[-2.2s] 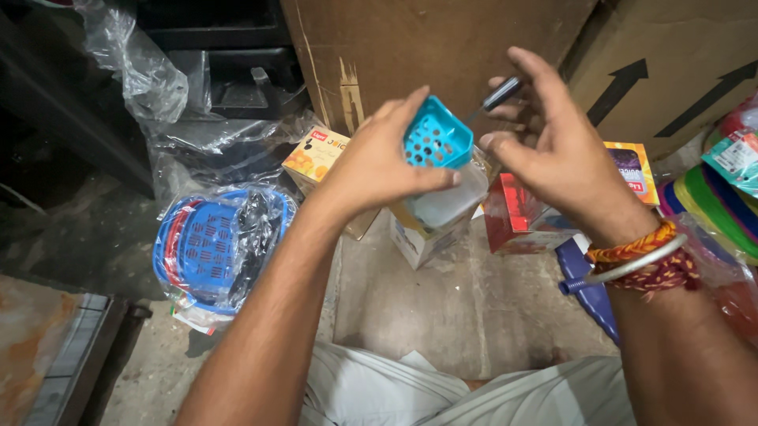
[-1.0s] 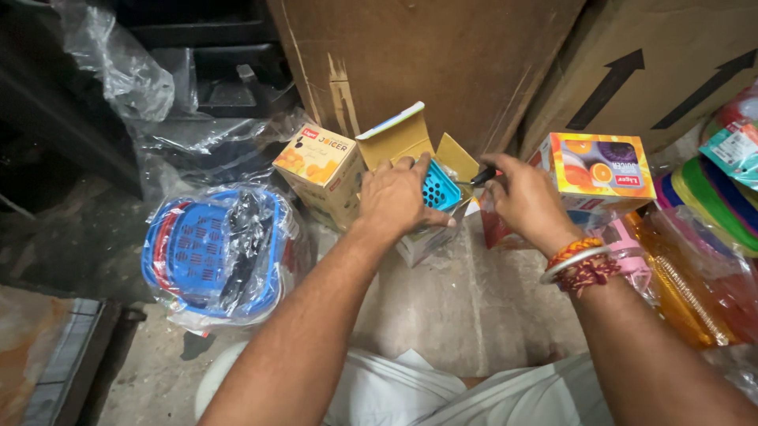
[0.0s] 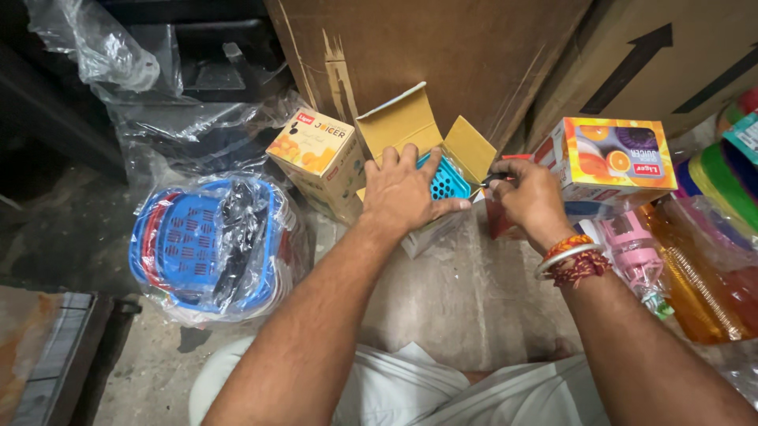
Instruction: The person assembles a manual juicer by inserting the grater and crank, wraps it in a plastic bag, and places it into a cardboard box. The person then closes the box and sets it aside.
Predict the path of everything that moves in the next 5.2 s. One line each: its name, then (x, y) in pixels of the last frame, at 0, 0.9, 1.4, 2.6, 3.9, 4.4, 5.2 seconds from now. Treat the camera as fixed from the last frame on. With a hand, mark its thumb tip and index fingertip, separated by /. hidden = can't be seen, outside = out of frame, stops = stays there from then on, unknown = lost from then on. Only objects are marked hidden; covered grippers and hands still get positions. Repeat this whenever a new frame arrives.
teal hand-crank juicer with clear hopper: (447, 186) (448, 189) (439, 162) (467, 169) (433, 199) (433, 205) (443, 175)
open white carton with yellow inner flaps: (431, 217) (435, 221) (436, 226) (431, 264) (406, 254) (409, 244) (413, 247)
left hand: (471, 215)/(435, 150) (450, 215)/(432, 140) (447, 178)/(415, 92) (406, 130)/(446, 130) (381, 191)/(377, 172) (389, 205)/(380, 201) (385, 207)/(386, 202)
right hand: (496, 185)/(497, 170) (470, 204)/(475, 189) (479, 201)/(492, 184) (627, 118)/(529, 133) (431, 218)/(457, 153) (441, 225)/(441, 158) (434, 192)/(482, 142)

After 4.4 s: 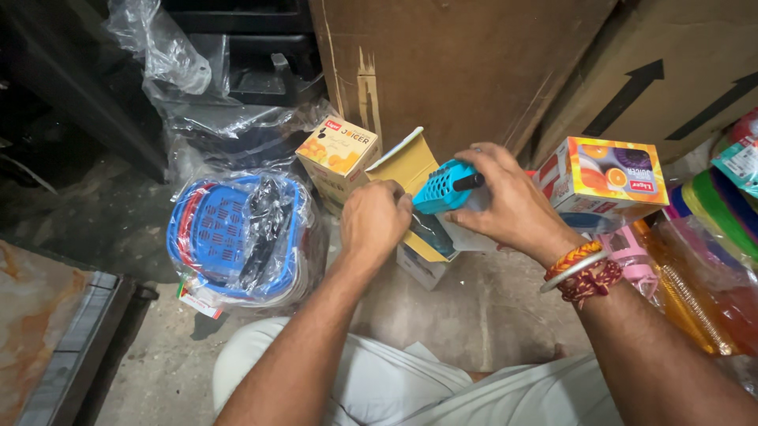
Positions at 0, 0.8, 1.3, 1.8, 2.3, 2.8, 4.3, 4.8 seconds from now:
teal hand-crank juicer with clear hopper: (451, 199) (463, 171) (468, 168) (441, 190) (442, 207) (443, 207) (448, 204) (462, 211)
left hand: (409, 198)/(401, 195) (406, 200)/(407, 196) (410, 205)/(407, 194) (414, 214)/(408, 194) (410, 216)/(409, 185) stops
right hand: (458, 217)/(462, 157) (454, 186)/(500, 143) (460, 185)/(515, 147) (448, 211)/(466, 156) (451, 222)/(442, 170) (454, 218)/(442, 162) (453, 212)/(455, 157) (448, 182)/(493, 173)

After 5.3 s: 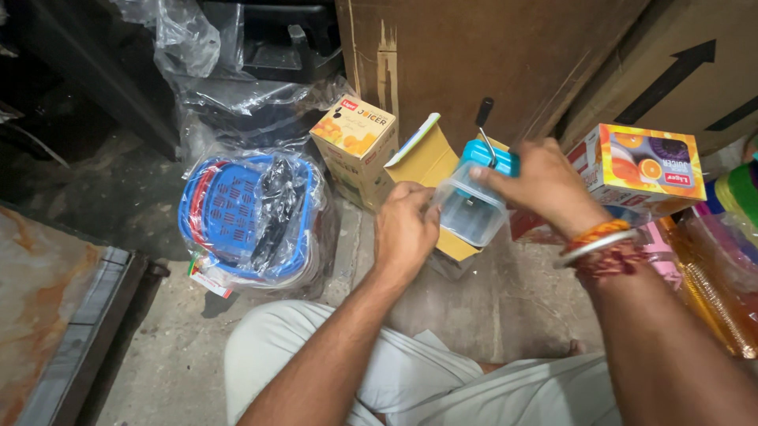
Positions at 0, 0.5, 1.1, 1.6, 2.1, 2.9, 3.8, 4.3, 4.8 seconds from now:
teal hand-crank juicer with clear hopper: (477, 189) (486, 189) (479, 197) (473, 201) (474, 202) (471, 207) (508, 183) (519, 148) (570, 114)
open white carton with yellow inner flaps: (450, 237) (460, 237) (468, 238) (473, 236) (468, 233) (461, 232) (494, 242) stops
left hand: (437, 205)/(435, 192) (443, 209)/(436, 205) (459, 215)/(463, 199) (472, 223)/(456, 221) (456, 234)/(461, 212) (452, 234)/(432, 174) (490, 233)/(468, 141) (467, 152)/(481, 138) (478, 149)/(509, 145)
right hand: (472, 174)/(516, 157) (488, 223)/(515, 177) (477, 241)/(497, 183) (482, 240)/(488, 190) (486, 220)/(494, 182) (485, 206)/(498, 193) (539, 155)/(541, 174) (577, 126)/(576, 95) (587, 131)/(639, 42)

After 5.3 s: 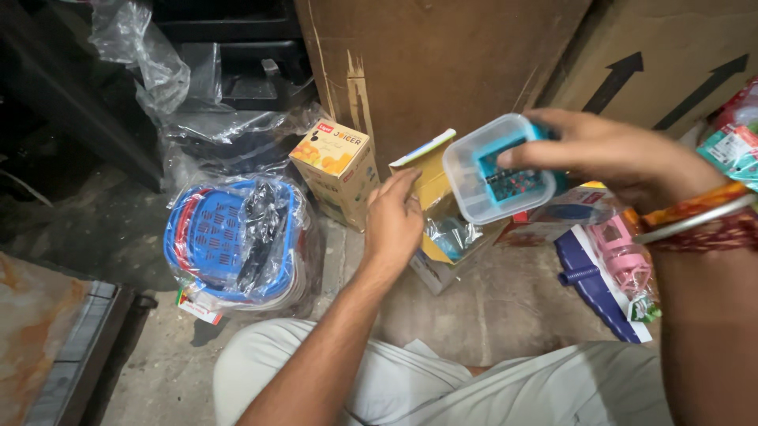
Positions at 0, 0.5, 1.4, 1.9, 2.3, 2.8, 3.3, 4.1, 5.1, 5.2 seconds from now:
teal hand-crank juicer with clear hopper: (503, 169) (458, 208) (451, 215) (458, 212) (458, 214) (457, 211) (446, 210) (443, 210) (450, 217) (449, 216)
left hand: (411, 196)/(417, 169) (416, 226)/(416, 187) (418, 234)/(417, 195) (421, 235)/(422, 198) (420, 238)/(423, 199) (417, 221)/(382, 207) (409, 202)/(417, 205) (408, 199)/(416, 203) (403, 200)/(415, 209) (406, 199)/(417, 209)
right hand: (509, 163)/(502, 140) (456, 216)/(477, 153) (440, 228)/(477, 176) (458, 223)/(480, 191) (463, 235)/(476, 174) (462, 246)/(468, 170) (459, 248)/(446, 176) (445, 250)/(443, 180) (472, 207)/(474, 186) (459, 217)/(463, 192)

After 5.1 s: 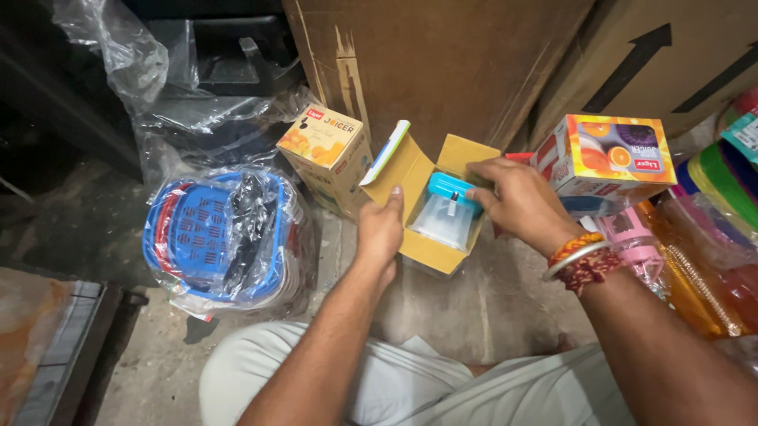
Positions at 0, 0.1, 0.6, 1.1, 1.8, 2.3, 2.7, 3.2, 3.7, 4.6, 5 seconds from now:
teal hand-crank juicer with clear hopper: (448, 209) (447, 209) (454, 202) (446, 199) (455, 194) (455, 194) (445, 211) (446, 204) (493, 144) (486, 120) (531, 89)
open white carton with yellow inner flaps: (436, 233) (435, 233) (440, 228) (440, 225) (437, 222) (449, 220) (442, 223) (435, 218) (425, 217) (435, 177) (450, 185)
clear plastic bag with teal juicer parts: hidden hidden hidden hidden hidden hidden hidden hidden (428, 177) (428, 177) (453, 191)
left hand: (398, 189)/(411, 198) (401, 188)/(413, 198) (410, 181)/(420, 198) (365, 157)/(386, 158) (424, 176)/(410, 165) (415, 188)/(406, 156) (413, 185)/(403, 180) (399, 182)/(385, 196) (396, 180)/(390, 192) (418, 164)/(411, 149) (438, 167)/(436, 172)
right hand: (473, 195)/(475, 172) (459, 208)/(462, 179) (462, 196)/(464, 172) (458, 192)/(471, 183) (464, 208)/(461, 175) (509, 187)/(502, 177) (447, 207)/(478, 199) (463, 181)/(465, 185) (530, 103)/(517, 113) (530, 98)/(518, 104) (580, 92)/(557, 86)

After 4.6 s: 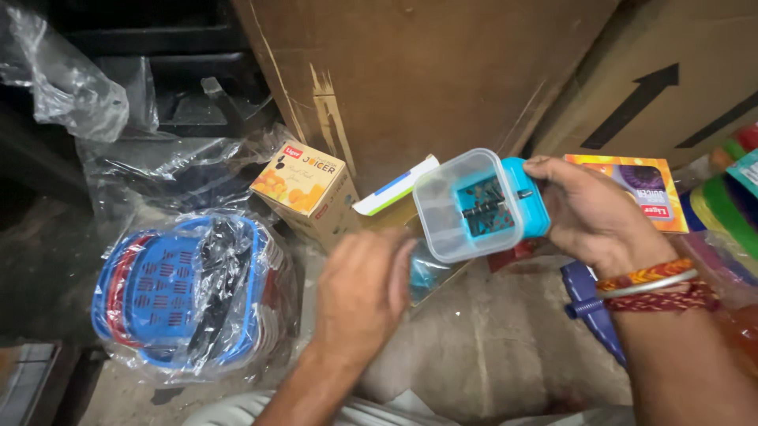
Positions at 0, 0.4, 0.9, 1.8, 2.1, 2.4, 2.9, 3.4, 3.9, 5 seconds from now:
teal hand-crank juicer with clear hopper: (483, 205) (534, 173) (536, 157) (530, 172) (522, 188) (523, 186) (515, 187) (511, 189) (506, 189) (503, 187)
open white carton with yellow inner flaps: (426, 266) (444, 258) (437, 250) (435, 260) (432, 259) (434, 262) (425, 262) stops
clear plastic bag with teal juicer parts: (426, 270) (448, 275) (448, 242) (449, 245) (446, 250) (452, 257) (457, 267) (459, 271) (449, 261) (445, 264)
left hand: (407, 251)/(399, 234) (431, 239)/(428, 242) (478, 215)/(475, 216) (431, 275)/(427, 275) (430, 282)/(426, 281) (433, 286)/(430, 284) (435, 268)/(432, 269) (437, 267)/(434, 268) (428, 270)/(427, 271) (419, 264)/(416, 262)
right hand: (530, 166)/(517, 171) (585, 162)/(558, 154) (561, 184)/(537, 172) (560, 190)/(536, 180) (553, 203)/(530, 191) (549, 205)/(533, 197) (545, 205)/(528, 194) (543, 203)/(525, 195) (537, 203)/(520, 200) (535, 199)/(519, 194)

